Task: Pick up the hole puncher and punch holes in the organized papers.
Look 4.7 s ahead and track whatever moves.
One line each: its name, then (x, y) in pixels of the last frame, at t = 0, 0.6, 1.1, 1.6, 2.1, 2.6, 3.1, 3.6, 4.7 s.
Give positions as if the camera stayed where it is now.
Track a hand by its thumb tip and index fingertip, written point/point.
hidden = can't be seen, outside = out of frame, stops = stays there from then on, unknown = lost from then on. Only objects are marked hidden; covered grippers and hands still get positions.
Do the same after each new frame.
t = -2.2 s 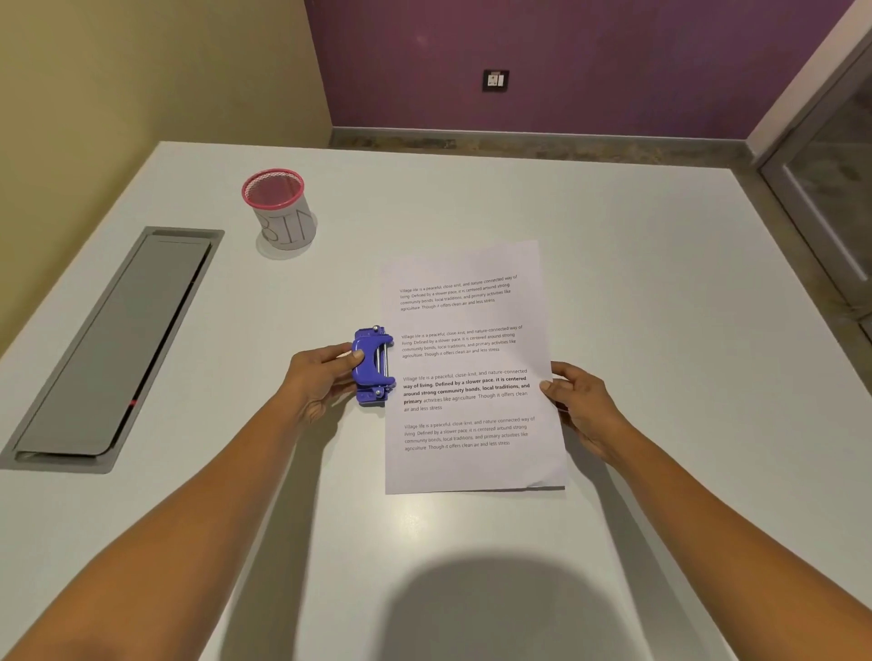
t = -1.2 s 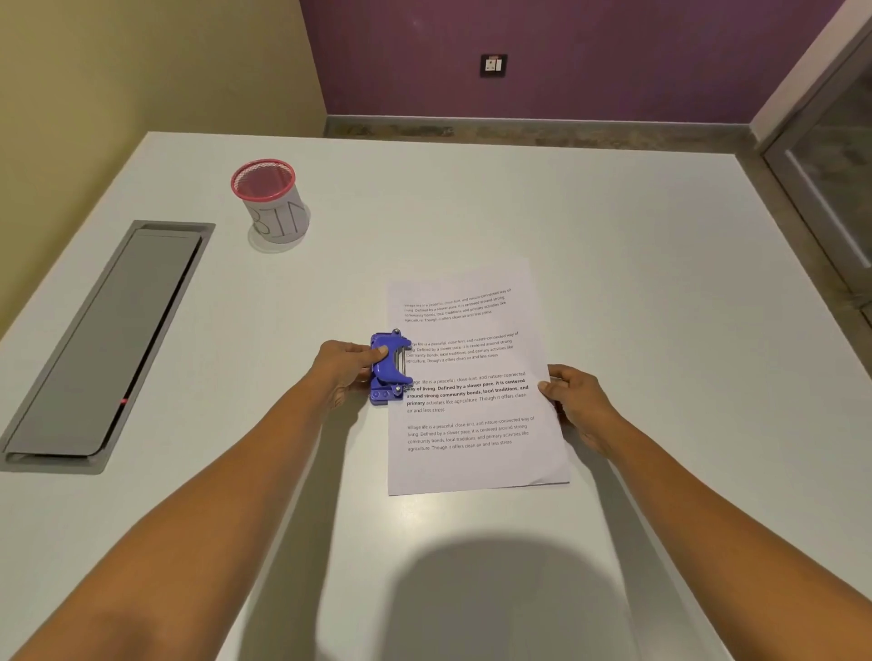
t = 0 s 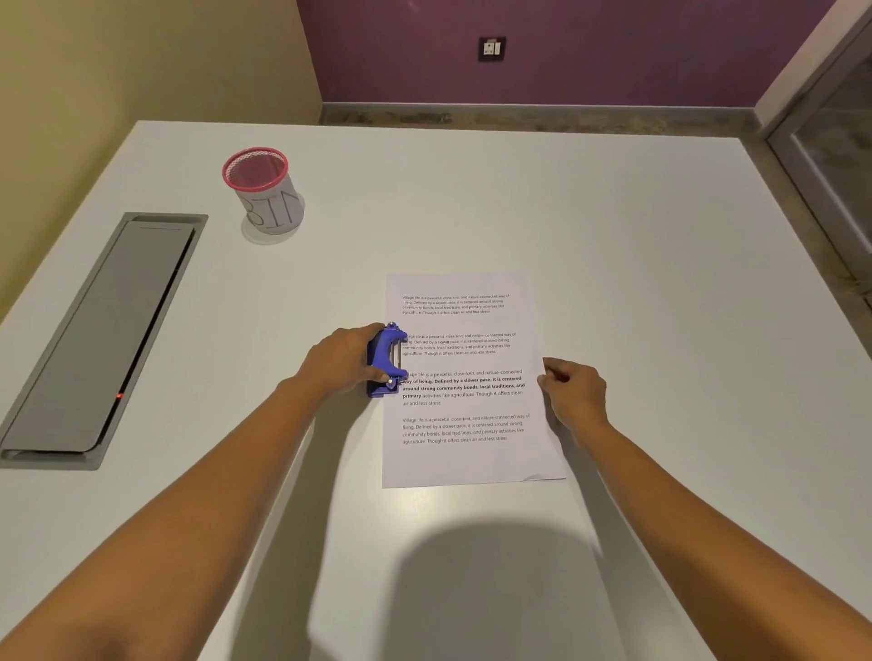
blue hole puncher: (386, 360) (387, 361) (396, 359) (397, 360) (392, 375) stops
left hand: (388, 373)/(386, 329) (390, 374)/(384, 330) (407, 334)/(388, 301) (409, 336)/(387, 306) (407, 311)/(391, 286) (401, 312)/(391, 284) (399, 311)/(392, 284) (394, 311)/(388, 281) (388, 312)/(384, 281)
right hand: (546, 379)/(538, 364) (550, 378)/(543, 384) (486, 354)/(502, 320) (466, 367)/(489, 330) stops

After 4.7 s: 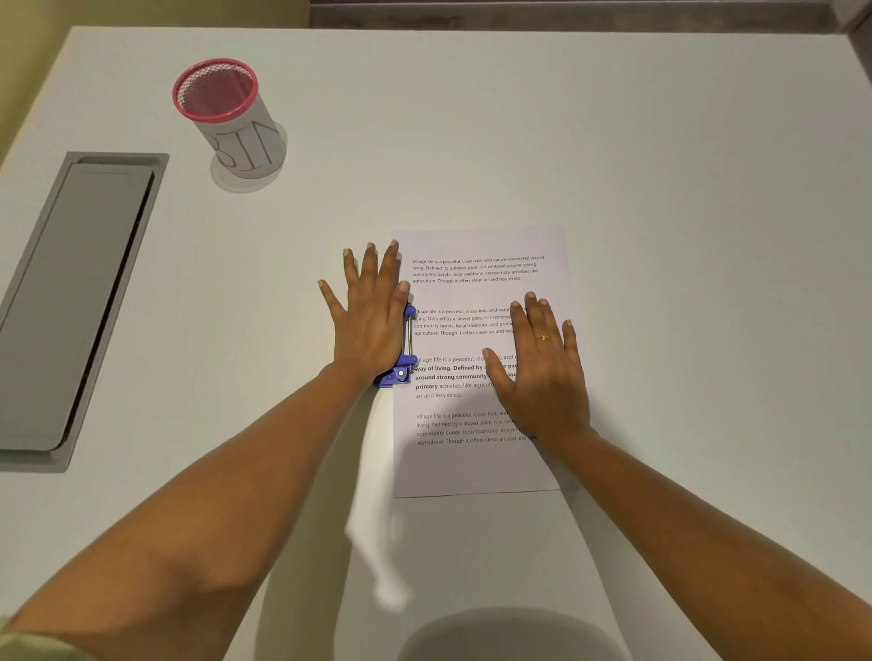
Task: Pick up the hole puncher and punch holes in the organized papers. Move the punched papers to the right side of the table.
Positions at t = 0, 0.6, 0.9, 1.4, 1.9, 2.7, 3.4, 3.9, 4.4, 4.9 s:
blue hole puncher: (401, 352) (402, 355) (404, 358) (397, 343) (395, 342) (396, 342) (393, 341) (324, 344) (299, 344) (299, 344)
stack of printed white papers: (484, 354) (484, 354) (484, 354) (484, 354) (484, 354) (490, 354) (498, 357) (518, 353) (505, 321) (527, 289)
left hand: (395, 280)/(388, 241) (402, 287)/(394, 245) (411, 282)/(400, 242) (392, 281)/(368, 262) (383, 332)/(372, 318) (385, 338)/(375, 325) (380, 337)/(367, 322) (305, 341)/(294, 323) (371, 306)/(356, 277) (390, 315)/(397, 292)
right hand: (495, 345)/(524, 306) (495, 347)/(521, 309) (491, 348)/(517, 301) (490, 347)/(516, 301) (557, 331)/(580, 304) (563, 342)/(563, 346) (578, 341)/(570, 349) (602, 338)/(588, 337) (599, 312)/(589, 295) (654, 307)/(641, 289)

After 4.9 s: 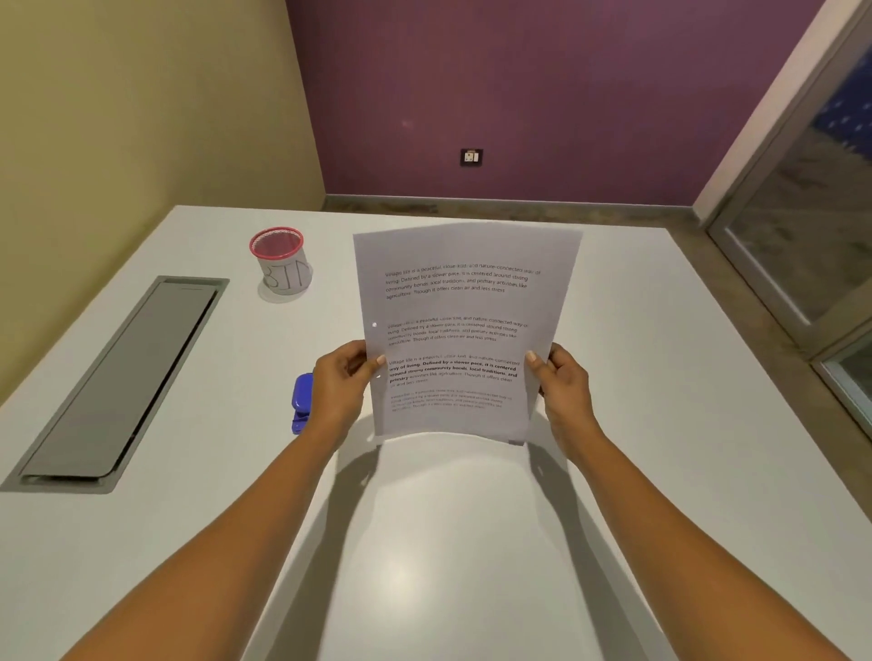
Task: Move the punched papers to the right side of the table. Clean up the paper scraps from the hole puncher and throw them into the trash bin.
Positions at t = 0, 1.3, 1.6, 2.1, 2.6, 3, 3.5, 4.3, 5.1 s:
stack of printed white papers: (458, 341) (463, 339) (517, 325) (614, 302) (642, 296) stops
left hand: (380, 356)/(385, 342) (399, 407)/(400, 401) (463, 375)/(462, 367) (575, 336)/(572, 332) (603, 315)/(598, 308) (606, 315)/(599, 311) (599, 330)/(586, 327) (460, 453)/(448, 427) (291, 385)/(293, 397)
right hand: (528, 352)/(521, 342) (541, 407)/(532, 407) (596, 372)/(587, 365) (688, 331)/(688, 323) (712, 326)/(710, 317) (710, 323)/(713, 315) (709, 352)/(724, 346) (541, 445)/(559, 419) (412, 472)/(427, 441)

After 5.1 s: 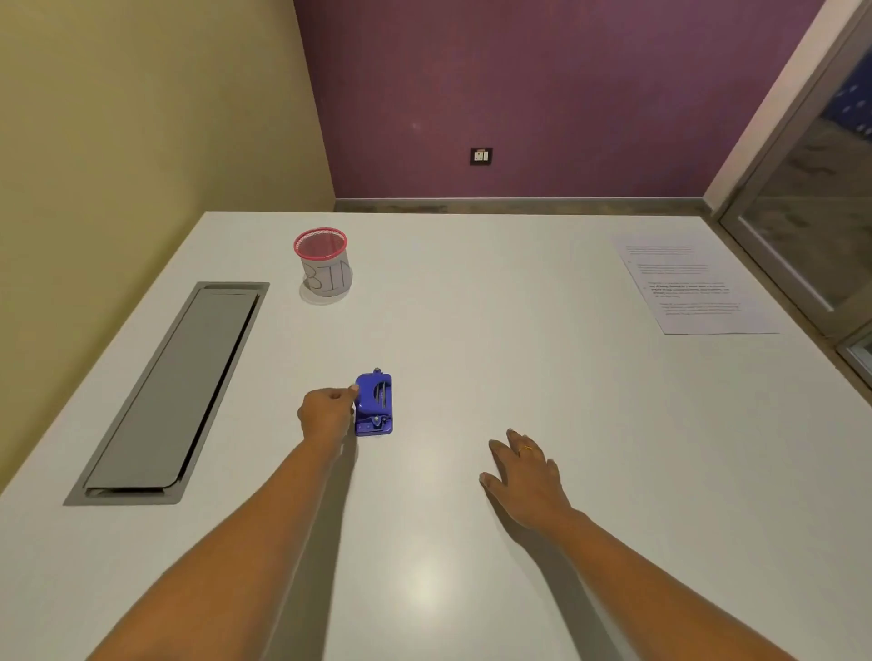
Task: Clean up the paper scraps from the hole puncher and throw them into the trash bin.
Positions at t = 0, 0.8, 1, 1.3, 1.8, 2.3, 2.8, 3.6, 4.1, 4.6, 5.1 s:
blue hole puncher: (373, 402) (384, 408) (389, 406) (405, 392) (416, 397) (414, 394) (412, 400) (471, 341) (470, 340) (474, 339) (448, 348)
left hand: (353, 385)/(353, 398) (372, 405)/(368, 399) (368, 407)/(373, 401) (390, 408)/(407, 398) (404, 388)/(426, 391) (397, 381)/(423, 382) (401, 392)/(407, 403) (403, 415)/(400, 417) (425, 372)/(423, 374) (439, 351)/(444, 349) (415, 362)/(430, 363)
right hand: (483, 470)/(491, 438) (490, 471)/(491, 438) (487, 454)/(488, 440) (429, 410)/(415, 412) (434, 417)/(429, 397) (437, 408)/(424, 394) (431, 416)/(416, 409) (445, 419)/(440, 412) (486, 354)/(483, 348) (490, 340)/(494, 332) (465, 359)/(460, 351)

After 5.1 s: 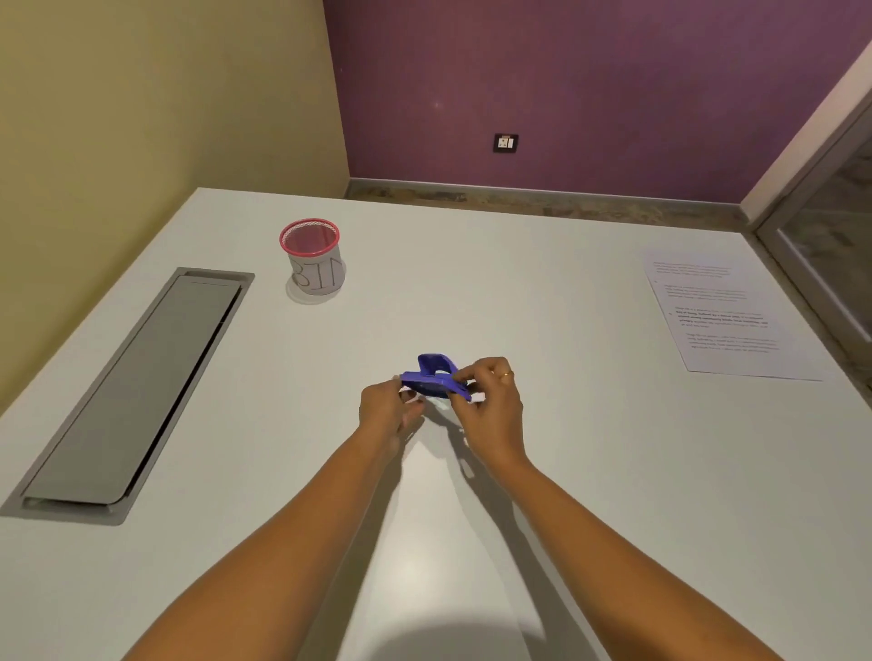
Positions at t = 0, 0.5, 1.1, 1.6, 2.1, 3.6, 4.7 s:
blue hole puncher: (436, 377) (392, 436) (264, 415) (233, 409) (220, 410) stops
left hand: (399, 386)/(416, 388) (383, 412)/(382, 411) (254, 401)/(249, 385) (221, 394)/(220, 378) (270, 390)/(270, 374) (318, 418)/(308, 395) (321, 387)/(306, 368)
right hand: (455, 391)/(450, 381) (422, 466)/(410, 459) (426, 453)/(421, 440) (430, 453)/(426, 446) (389, 460)/(385, 448) (375, 406)/(375, 402) (379, 377)/(372, 372)

